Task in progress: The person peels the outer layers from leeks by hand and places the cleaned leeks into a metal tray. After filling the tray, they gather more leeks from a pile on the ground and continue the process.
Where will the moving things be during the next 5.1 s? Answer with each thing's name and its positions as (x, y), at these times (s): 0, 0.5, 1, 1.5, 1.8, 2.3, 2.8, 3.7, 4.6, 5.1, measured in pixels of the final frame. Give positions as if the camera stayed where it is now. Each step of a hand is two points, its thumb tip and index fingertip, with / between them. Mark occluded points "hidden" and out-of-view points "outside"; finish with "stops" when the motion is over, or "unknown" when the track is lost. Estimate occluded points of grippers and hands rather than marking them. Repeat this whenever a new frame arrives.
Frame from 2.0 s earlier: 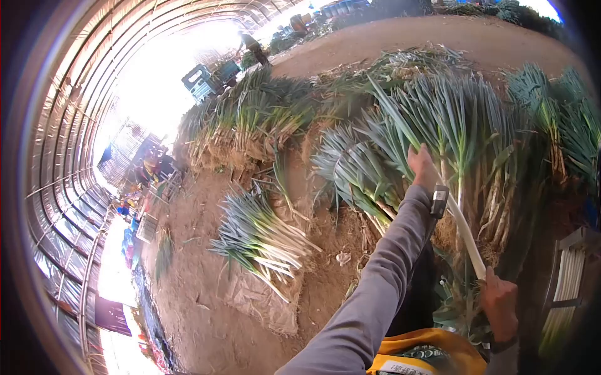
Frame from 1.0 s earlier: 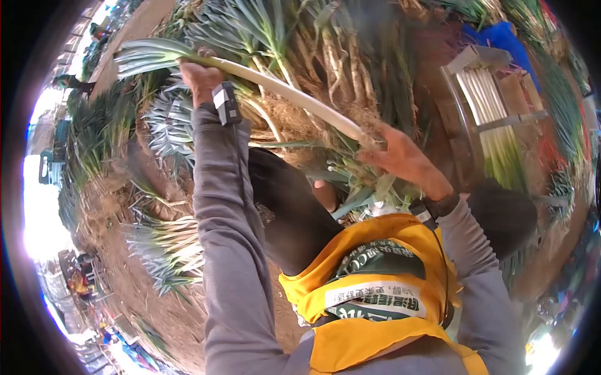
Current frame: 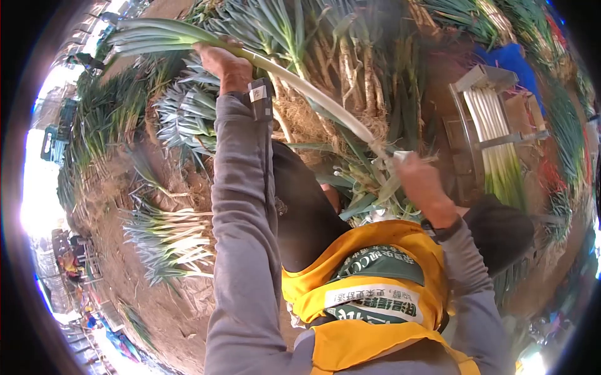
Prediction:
long leek with white stalk: (263, 63) (269, 60) (269, 64) (262, 66) (272, 65) (268, 66) (268, 61) (275, 58) stops
left hand: (191, 47)/(214, 40) (189, 35)/(217, 30) (195, 31)/(219, 29) (195, 31)/(215, 25) (192, 39)/(214, 40) (190, 60)/(208, 52) (208, 43)/(216, 42) (226, 38)/(220, 40) (214, 33)/(219, 31) (206, 34)/(214, 30)
right hand: (400, 165)/(399, 155) (357, 127)/(360, 128) (363, 130)/(363, 129) (387, 163)/(392, 156) (368, 152)/(371, 130) (378, 138)/(387, 113) (406, 122)/(403, 111) (399, 110)/(400, 99) (388, 127)/(391, 126) (386, 129)/(385, 120)

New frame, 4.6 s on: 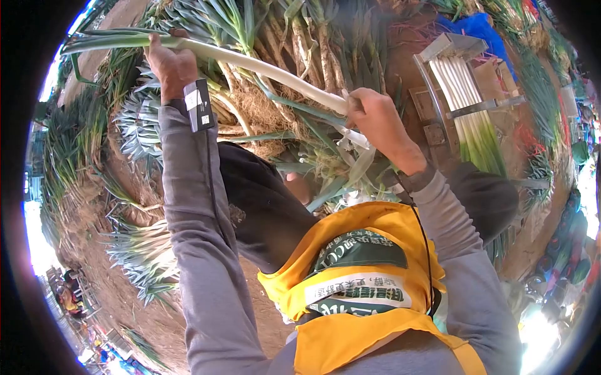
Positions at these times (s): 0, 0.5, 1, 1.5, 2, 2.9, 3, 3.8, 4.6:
long leek with white stalk: (214, 53) (215, 53) (216, 56) (213, 58) (226, 41) (573, 75) hidden (510, 127) (474, 125)
left hand: (154, 36)/(159, 33) (147, 40)/(156, 34) (145, 42)/(153, 34) (144, 42)/(162, 32) (156, 35)/(171, 26) (376, 46)/(374, 52) (382, 50)/(379, 54) (463, 83)/(460, 77) (475, 90)/(480, 85)
right hand: (347, 106)/(350, 104) (345, 109)/(343, 99) (341, 118)/(339, 112) (342, 123)/(341, 127) (337, 145)/(340, 129) (549, 42)/(539, 39) unknown

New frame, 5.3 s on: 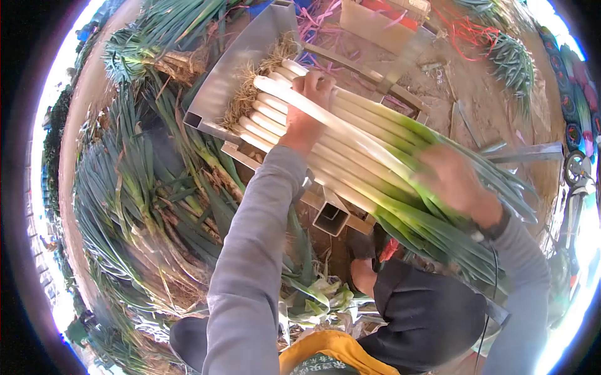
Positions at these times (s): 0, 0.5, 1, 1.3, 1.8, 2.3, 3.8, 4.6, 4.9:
long leek with white stalk: (380, 154) (388, 142) (397, 97) (398, 106) (397, 108) (397, 109) (389, 105) (336, 145) (336, 145)
left hand: (333, 91)/(333, 81) (331, 91)/(331, 80) (333, 91)/(333, 79) (335, 91)/(333, 79) (337, 81)/(332, 67) (337, 80)/(333, 70) (324, 79)/(326, 70) outside/(269, 367) outside
right hand: (418, 175)/(420, 151) (426, 181)/(427, 162) (426, 122)/(418, 100) (423, 124)/(416, 105) (421, 124)/(412, 114) (418, 123)/(419, 115) (419, 121)/(418, 112) (186, 351)/(180, 312) (176, 336)/(178, 320)

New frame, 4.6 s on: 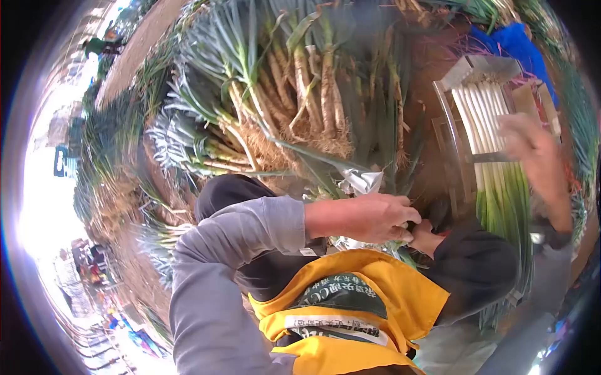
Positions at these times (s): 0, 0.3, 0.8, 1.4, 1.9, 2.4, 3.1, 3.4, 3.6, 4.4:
long leek with bushy roots: (255, 94) (255, 94) (257, 96) (223, 84) (265, 99) (272, 89) (285, 91) (289, 100) (290, 102) (234, 96)
left hand: (408, 237)/(416, 219) (351, 253)/(362, 233) (298, 248)/(302, 241) (185, 90)/(206, 85) (198, 70)/(223, 55) (193, 76)/(223, 59) (222, 78)/(230, 56) (236, 87)/(233, 59) (239, 92)/(234, 62) (167, 69)/(171, 67)
right hand: (513, 134)/(502, 121) (330, 134)/(336, 128) (277, 160)/(287, 149) (267, 176)/(277, 172) (302, 201)/(302, 176) (252, 140)/(260, 122) (277, 142)/(280, 118) (262, 132)/(270, 118) (263, 136)/(271, 127) (342, 201)/(349, 196)

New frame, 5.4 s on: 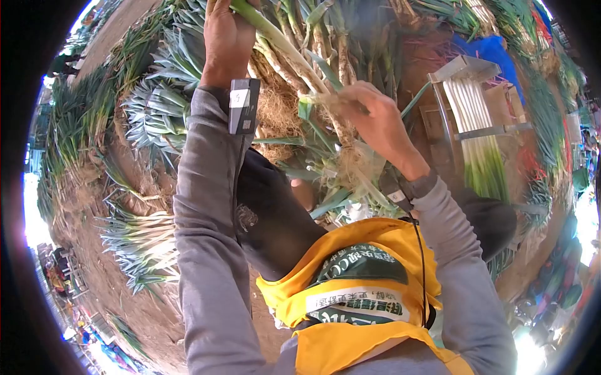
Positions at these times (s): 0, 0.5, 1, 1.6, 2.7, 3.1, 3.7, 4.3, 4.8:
long leek with bushy roots: (272, 34) (264, 46) (297, 27) (317, 41) (264, 45) (252, 62) (245, 49) (240, 53) (276, 54)
left hand: outside outside outside outside outside (194, 14)/(211, 15) (175, 20)/(196, 16) (182, 31)/(194, 31) (225, 19)/(242, 21)
right hand: (340, 107)/(337, 98) (365, 177)/(364, 174) (350, 61)/(353, 50) (336, 56)/(339, 55) (349, 129)/(355, 120) (345, 159)/(353, 157) (391, 164)/(392, 150) (331, 154)/(326, 161) (384, 199)/(384, 201)

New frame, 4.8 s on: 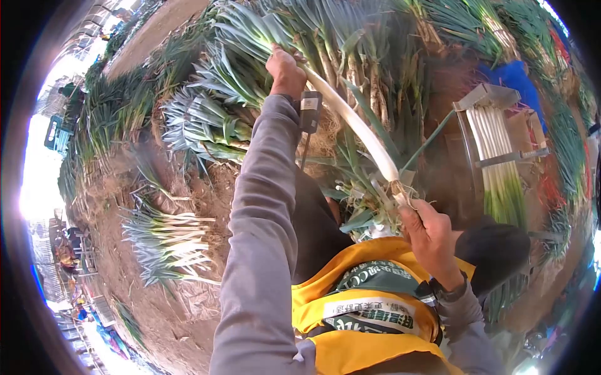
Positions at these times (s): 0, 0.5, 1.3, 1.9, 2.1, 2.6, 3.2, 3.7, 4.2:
long leek with bushy roots: (316, 82) (307, 56) (387, 78) (367, 67) (393, 52) (580, 132) (571, 204) (533, 177) (522, 170)
left hand: (270, 43)/(285, 46) (257, 35)/(265, 36) (354, 21)/(377, 19) (322, 15)/(329, 14) (354, 20)/(367, 18) (462, 99)/(465, 105) (452, 109)/(450, 114) (507, 138)/(510, 132) (509, 136)/(509, 132)
right hand: (402, 213)/(402, 215) (500, 213)/(507, 199) (399, 86)/(397, 83) (391, 179)/(392, 164) (415, 123)/(416, 103) (575, 121)/(567, 113) (570, 222)/(575, 217) (533, 190)/(535, 188) (521, 181)/(524, 178)

